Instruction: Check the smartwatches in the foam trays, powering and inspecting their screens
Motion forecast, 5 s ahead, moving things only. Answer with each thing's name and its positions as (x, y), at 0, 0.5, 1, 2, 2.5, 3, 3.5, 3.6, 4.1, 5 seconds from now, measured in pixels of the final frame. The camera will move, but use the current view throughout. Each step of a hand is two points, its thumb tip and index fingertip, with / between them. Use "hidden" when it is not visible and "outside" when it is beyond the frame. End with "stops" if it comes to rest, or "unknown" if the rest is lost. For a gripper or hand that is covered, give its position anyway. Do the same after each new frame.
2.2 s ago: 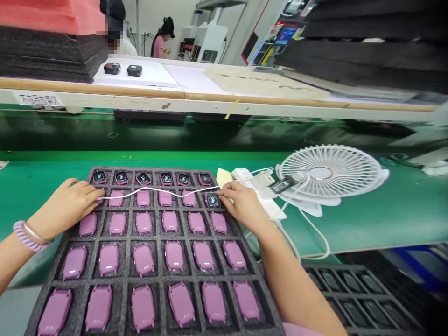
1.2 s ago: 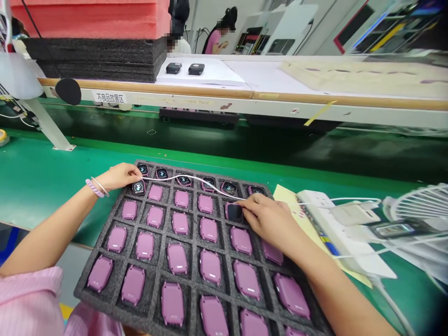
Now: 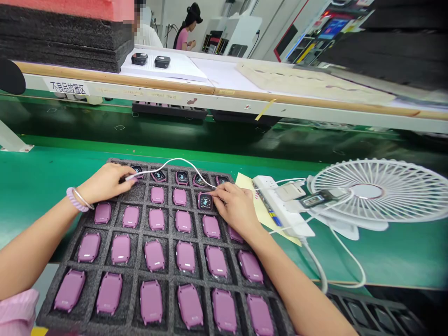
white charging cable: (181, 159) (181, 165) (180, 164) (197, 155) (199, 159) (199, 159) (197, 153) (197, 149) (200, 153) (160, 192)
white charging cable: (360, 273) (354, 279) (350, 274) (363, 278) (356, 272) (296, 275) (351, 278) (355, 279) (364, 279) (284, 226)
purple smartwatch: (132, 192) (134, 193) (134, 192) hidden hidden hidden hidden hidden hidden (130, 179)
purple smartwatch: (158, 195) (158, 195) (158, 195) (156, 195) (156, 195) (156, 195) (153, 184) (150, 178) stops
purple smartwatch: (180, 197) (180, 198) (181, 198) (180, 198) (175, 182) stops
purple smartwatch: (204, 201) hidden hidden hidden (196, 184) stops
purple smartwatch: (103, 213) (103, 213) (103, 213) (103, 213) (103, 213) (103, 213) (103, 213) (103, 213) (103, 213) (104, 200)
purple smartwatch: (211, 227) (211, 227) (211, 227) (211, 227) (211, 227) (211, 227) (211, 227) (211, 227) (211, 227) (199, 205)
purple smartwatch: (235, 234) (235, 234) (235, 234) (235, 234) (235, 234) (245, 237) (227, 215) (222, 204) (225, 204) hidden
left hand: (135, 182)/(137, 178) (135, 181)/(139, 188) (135, 183)/(140, 188) (161, 192)/(160, 188) (160, 183)/(157, 192) (159, 183)/(157, 192) (156, 173)/(152, 181) (155, 169)/(151, 177) (161, 172)/(153, 178) (107, 207)/(107, 203)
right hand: (216, 193)/(210, 197) (192, 199)/(187, 204) (189, 193)/(182, 193) (189, 194)/(183, 193) (246, 204)/(239, 205) (255, 235)/(247, 236) (235, 209)/(227, 212) (231, 202)/(223, 204) (238, 193)/(233, 197) (204, 197)/(200, 200)

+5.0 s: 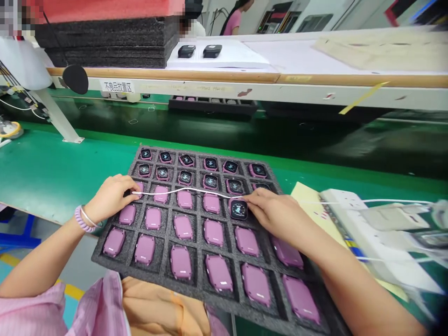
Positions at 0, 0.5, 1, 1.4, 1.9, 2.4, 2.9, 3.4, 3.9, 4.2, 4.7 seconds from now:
white charging cable: (193, 189) (210, 178) (212, 178) (203, 185) (208, 173) (216, 169) (217, 171) (216, 171) (219, 172) (197, 172) (209, 216)
white charging cable: (374, 259) outside outside (382, 262) (351, 255) (363, 256) (343, 241) (340, 243) (351, 246) (328, 243) (330, 288)
left hand: (139, 196)/(139, 192) (143, 179)/(140, 182) (145, 179)/(142, 187) (145, 179)/(142, 188) (156, 189)/(157, 191) (166, 188)/(167, 185) (165, 181)/(163, 190) (164, 181)/(162, 192) (165, 182)/(165, 189) (140, 174)/(142, 175) (128, 221)/(132, 213)
right hand: (245, 201)/(239, 205) (249, 201)/(238, 203) (255, 195)/(245, 198) (226, 205)/(217, 206) (221, 200)/(214, 200) (221, 198)/(215, 200) (195, 200)/(191, 205) (195, 195)/(189, 196) (195, 195)/(189, 197) (201, 190)/(197, 193) (314, 265)/(305, 263)

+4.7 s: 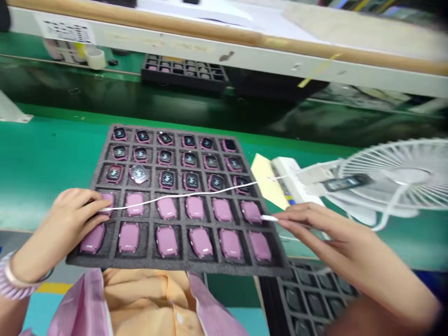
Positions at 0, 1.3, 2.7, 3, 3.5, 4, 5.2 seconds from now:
white charging cable: (193, 194) (202, 191) (203, 188) (204, 157) (201, 164) (202, 162) (216, 159)
white charging cable: (290, 239) (377, 239) (319, 215) (320, 212) (292, 240) (288, 229) (292, 228)
purple smartwatch: (105, 202) (106, 200) hidden hidden hidden hidden (112, 169)
purple smartwatch: (134, 203) (134, 203) (140, 205) (132, 194) (134, 202) (135, 200) hidden
left hand: (107, 214)/(112, 204) (116, 191)/(112, 192) (139, 210)/(142, 202) (141, 190)/(139, 188) (138, 191)/(141, 196) (145, 189)/(145, 193) (172, 198)/(173, 203)
right hand: (281, 223)/(271, 222) (272, 208)/(261, 210) (239, 206)/(230, 207) (241, 203)/(231, 207) (215, 212)/(207, 220) (208, 197)/(201, 201) (209, 197)/(203, 202)

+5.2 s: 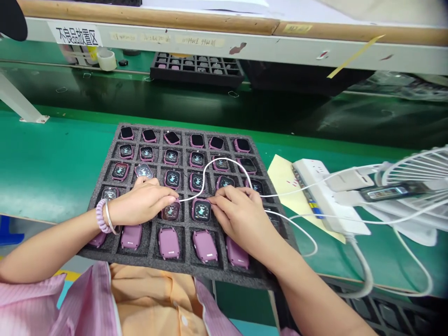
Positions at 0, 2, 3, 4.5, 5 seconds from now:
white charging cable: (223, 159) (193, 189) (210, 181) (204, 180) (208, 173)
white charging cable: (308, 238) (317, 274) (303, 277) (293, 272) (296, 278)
purple smartwatch: (170, 210) (173, 172) stops
purple smartwatch: (202, 211) (197, 175) stops
purple smartwatch: (98, 239) (107, 191) (113, 193) (112, 193) hidden
purple smartwatch: (131, 236) (131, 236) (131, 236) (131, 236) (139, 194)
purple smartwatch: (273, 259) (273, 259) (265, 211) (258, 209) (262, 212)
left hand: (175, 198)/(176, 204) (109, 199)/(115, 198) (120, 181)/(116, 183) (122, 178)/(116, 180) (141, 201)/(138, 204)
right hand: (214, 199)/(208, 204) (309, 218)/(294, 218) (280, 204)/(266, 205) (276, 204)/(262, 204) (273, 206)/(262, 207)

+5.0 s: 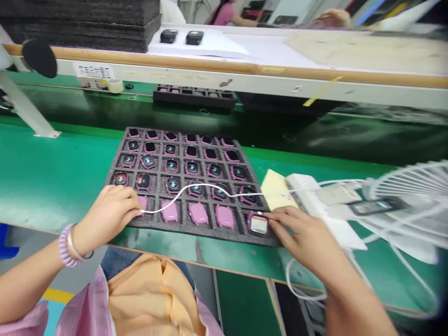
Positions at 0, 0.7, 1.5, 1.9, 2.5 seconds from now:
white charging cable: (204, 185) (211, 172) (206, 172) (218, 173) (227, 168)
white charging cable: (294, 291) (329, 243) (275, 272) (278, 275) (306, 250)
left hand: (143, 210)/(140, 213) (149, 196)/(145, 200) (144, 196)/(144, 201) (171, 214)/(170, 217) (174, 197)/(176, 202)
right hand: (267, 218)/(257, 219) (248, 220)/(234, 220) (235, 210)/(227, 216) (237, 208)/(228, 215) (231, 207)/(216, 213)

